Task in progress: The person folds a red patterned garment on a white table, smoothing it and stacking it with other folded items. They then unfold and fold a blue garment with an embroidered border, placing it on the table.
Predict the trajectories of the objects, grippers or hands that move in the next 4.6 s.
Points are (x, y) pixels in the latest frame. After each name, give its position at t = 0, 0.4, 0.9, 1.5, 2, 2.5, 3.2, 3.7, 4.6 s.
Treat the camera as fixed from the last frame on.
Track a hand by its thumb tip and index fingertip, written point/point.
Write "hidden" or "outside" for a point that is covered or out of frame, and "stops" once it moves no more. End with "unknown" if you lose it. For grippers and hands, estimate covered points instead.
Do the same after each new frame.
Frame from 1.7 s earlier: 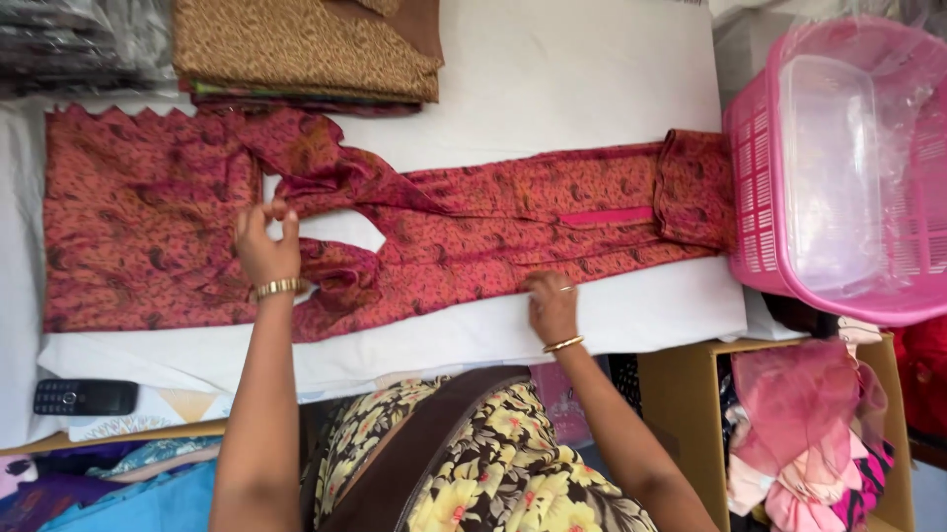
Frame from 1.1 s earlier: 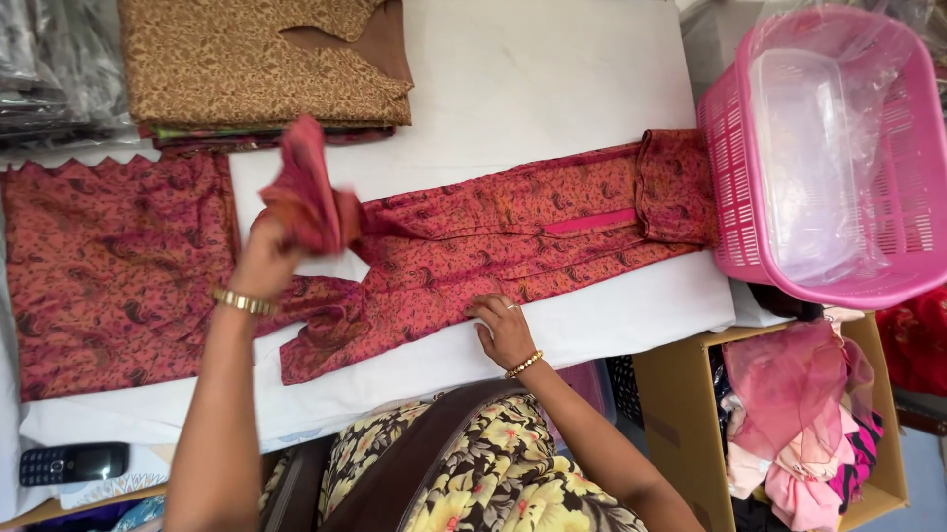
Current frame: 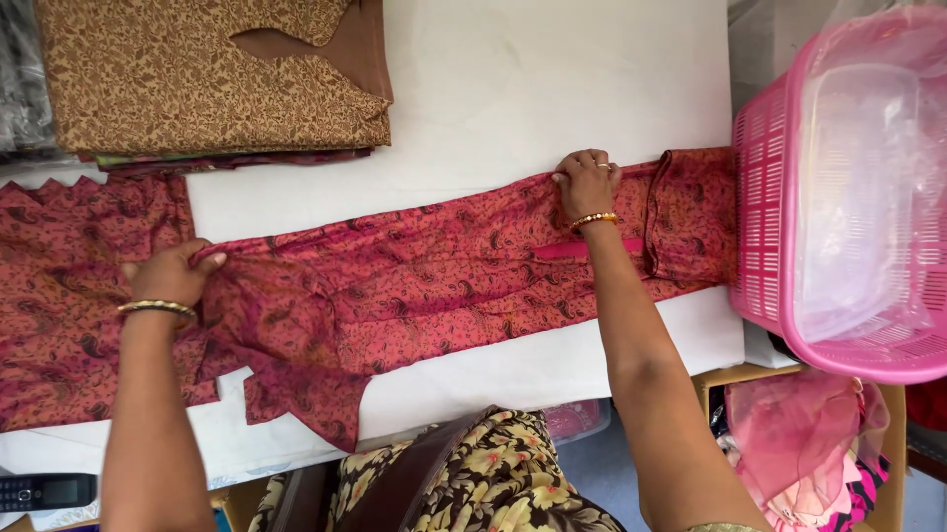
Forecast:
red patterned tunic with pink lining: (459, 276) (471, 263) (477, 276) (462, 303) (464, 293) (463, 291) (466, 332) (451, 344) (448, 336)
left hand: (224, 257)/(212, 251) (216, 275)/(200, 264) (242, 343)/(275, 310) (258, 306)/(255, 283) (235, 286)/(235, 266) (182, 389)/(183, 364) (339, 408)/(324, 359) (267, 431)/(263, 427) (255, 426)/(250, 422)
right hand: (554, 176)/(557, 173) (525, 213)/(527, 194) (364, 426)/(337, 405) (486, 266)/(486, 252) (485, 244)/(489, 229) (427, 338)/(420, 325) (435, 356)/(403, 337) (481, 332)/(477, 306) (499, 323)/(505, 307)

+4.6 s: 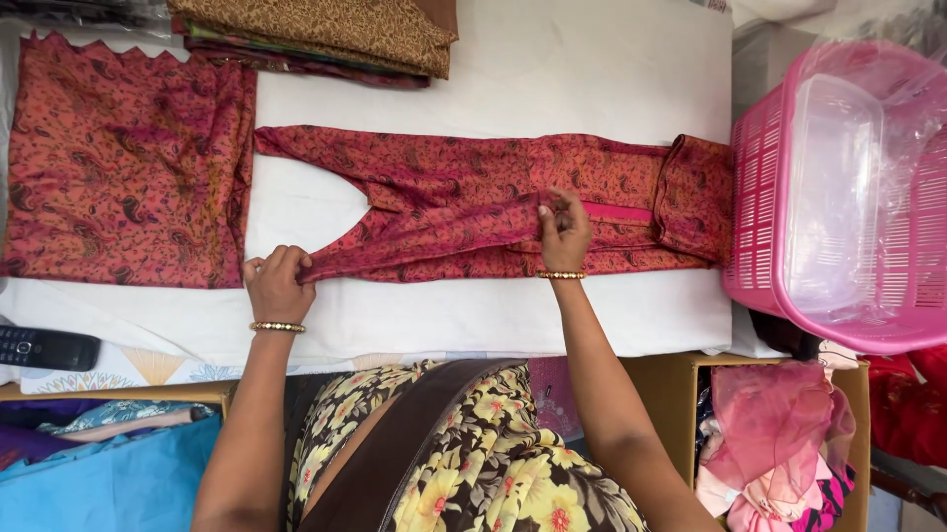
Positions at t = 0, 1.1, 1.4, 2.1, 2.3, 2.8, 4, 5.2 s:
red patterned tunic with pink lining: (496, 207) (501, 202) (495, 196) (506, 204) (510, 208) (529, 200) (532, 218) (534, 202)
left hand: (307, 275)/(306, 265) (290, 262)/(294, 242) (297, 270)/(300, 260) (359, 266)/(365, 252) (418, 239)/(412, 222) (436, 195)/(431, 191) (432, 200)/(434, 184) (513, 214)/(514, 203)
right hand: (541, 203)/(549, 186) (543, 164)/(538, 162) (529, 194)/(522, 190) (514, 241)/(517, 229) (520, 214)/(531, 201) (537, 193)/(546, 199) (467, 222)/(465, 200) (543, 223)/(551, 211)

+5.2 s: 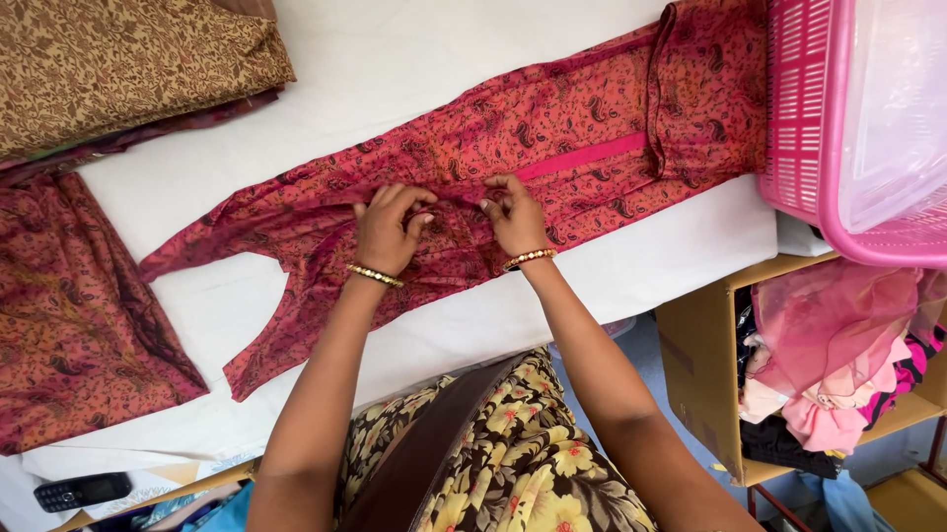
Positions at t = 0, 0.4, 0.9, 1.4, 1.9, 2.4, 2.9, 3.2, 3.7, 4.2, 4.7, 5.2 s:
red patterned tunic with pink lining: (462, 185) (467, 181) (469, 197) (456, 204) (456, 207) (461, 200) (461, 206) (457, 195) (470, 194) (478, 195) (471, 216) (457, 215)
left hand: (434, 217)/(432, 202) (412, 215)/(419, 185) (204, 239)/(194, 229) (208, 250)/(188, 218) (362, 234)/(352, 202) (408, 247)/(387, 199) (407, 243)/(392, 197) (575, 152)/(577, 135) (666, 63)/(641, 65) (614, 103)/(612, 99) (638, 156)/(655, 105) (615, 137)/(595, 89)
right hand: (483, 202)/(490, 183) (425, 237)/(424, 223) (404, 229)/(404, 187) (397, 232)/(402, 180) (395, 231)/(399, 180) (414, 228)/(418, 172) (683, 208)/(695, 163) (691, 189)/(691, 167) (704, 203)/(705, 172) (669, 218)/(672, 195) (692, 148)/(743, 108) (663, 191)/(680, 142)

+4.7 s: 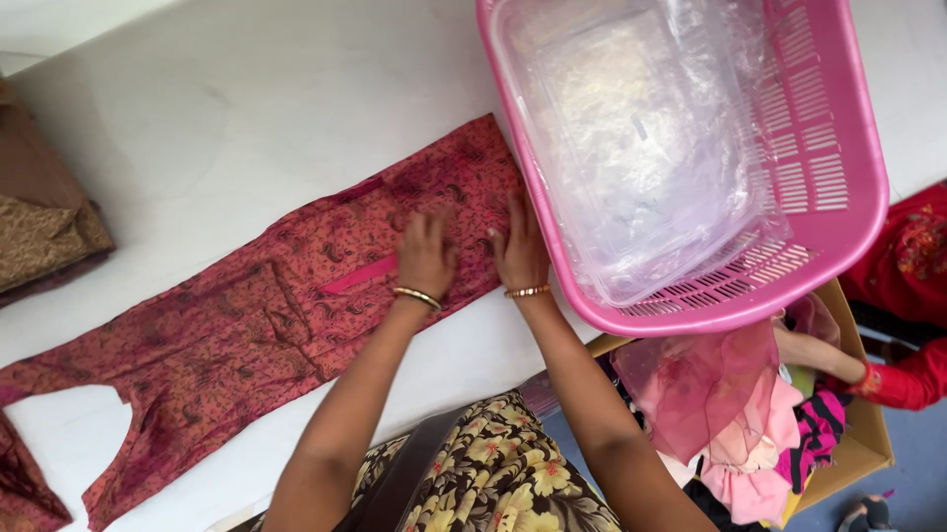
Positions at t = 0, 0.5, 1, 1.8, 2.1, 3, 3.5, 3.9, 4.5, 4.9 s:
red patterned tunic with pink lining: (281, 318) (286, 316) (283, 317) (262, 331) (248, 335) (237, 340) (248, 342) (254, 337) (231, 353) (233, 354)
left hand: (446, 241)/(440, 199) (429, 227)/(403, 191) (411, 180)/(402, 182) (335, 244)/(328, 242) (304, 251)/(283, 238) (315, 316)/(291, 303) (352, 333)/(311, 332) (362, 338)/(340, 340) (394, 316)/(398, 316) (378, 326)/(380, 323)
right hand: (489, 227)/(515, 191) (472, 267)/(460, 228) (472, 285)/(459, 273) (383, 336)/(365, 323) (355, 350)/(335, 335) (382, 259)/(380, 231) (291, 261)/(268, 234) (343, 233)/(320, 209) (331, 220)/(319, 205) (332, 215)/(317, 208)

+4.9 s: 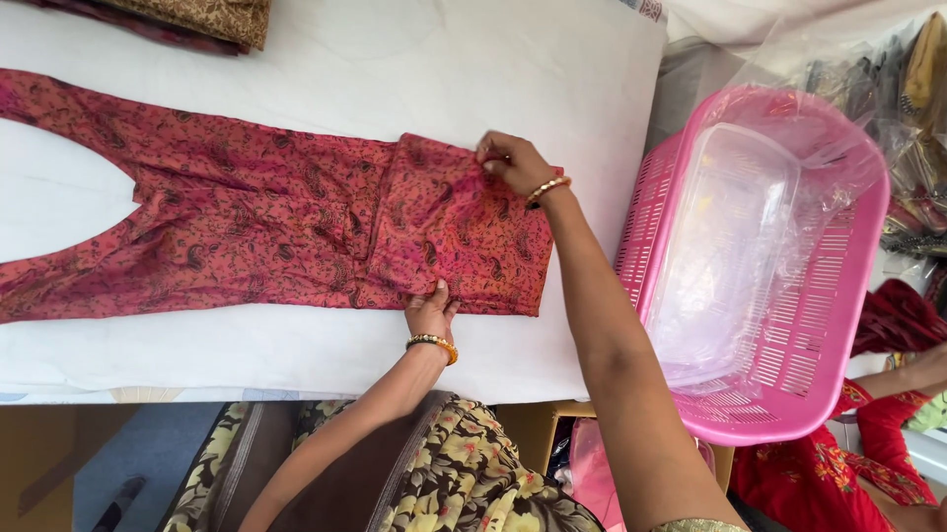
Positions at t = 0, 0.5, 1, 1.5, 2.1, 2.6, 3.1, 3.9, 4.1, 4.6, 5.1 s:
red patterned tunic with pink lining: (296, 222) (294, 222) (290, 221) (275, 212) (294, 199) (300, 215) (314, 214) (316, 212) (300, 211) (215, 199) (138, 205)
left hand: (439, 280)/(437, 278) (426, 279)/(417, 280) (469, 272)/(446, 254) (404, 284)/(408, 282) (320, 265)/(313, 260) (356, 289)/(328, 265) (338, 283)/(348, 264) (346, 290)/(349, 263) (397, 306)/(406, 269) (255, 260)/(280, 226) (0, 310)/(0, 314)
right hand: (488, 168)/(483, 155) (502, 183)/(472, 160) (531, 175)/(505, 153) (407, 169)/(410, 153) (340, 135)/(338, 113) (477, 238)/(481, 217) (391, 300)/(389, 288) (463, 277)/(458, 267) (485, 245)/(526, 218) (260, 221)/(286, 157) (83, 124)/(64, 104)

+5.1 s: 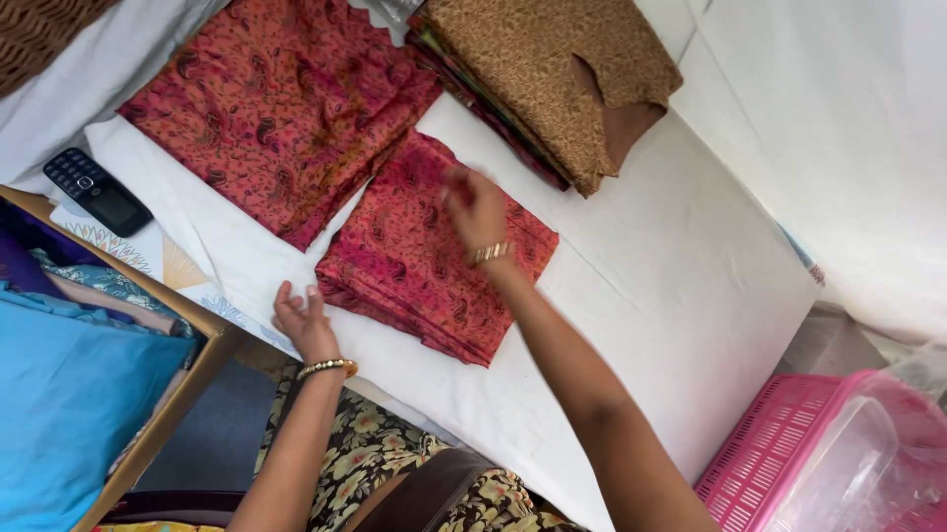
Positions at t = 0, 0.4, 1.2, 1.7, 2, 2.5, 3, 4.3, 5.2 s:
red patterned tunic with pink lining: (434, 254) (447, 249) (717, 323) (611, 338) (596, 337) (597, 335) (602, 340) (588, 340) (576, 350)
left hand: (309, 283)/(289, 277) (380, 259)/(348, 246) (627, 316)/(658, 330) (509, 333)/(535, 329) (581, 244)/(583, 235) (599, 222)/(599, 220) (603, 241)/(600, 218) (501, 401)/(498, 350) (468, 411)/(480, 374)
right hand: (448, 192)/(446, 175) (444, 180)/(445, 137) (764, 426)/(778, 419) (649, 424)/(658, 407) (687, 329)/(690, 321) (692, 303)/(697, 297) (688, 312)/(701, 304) (577, 448)/(584, 443) (576, 469)/(586, 468)

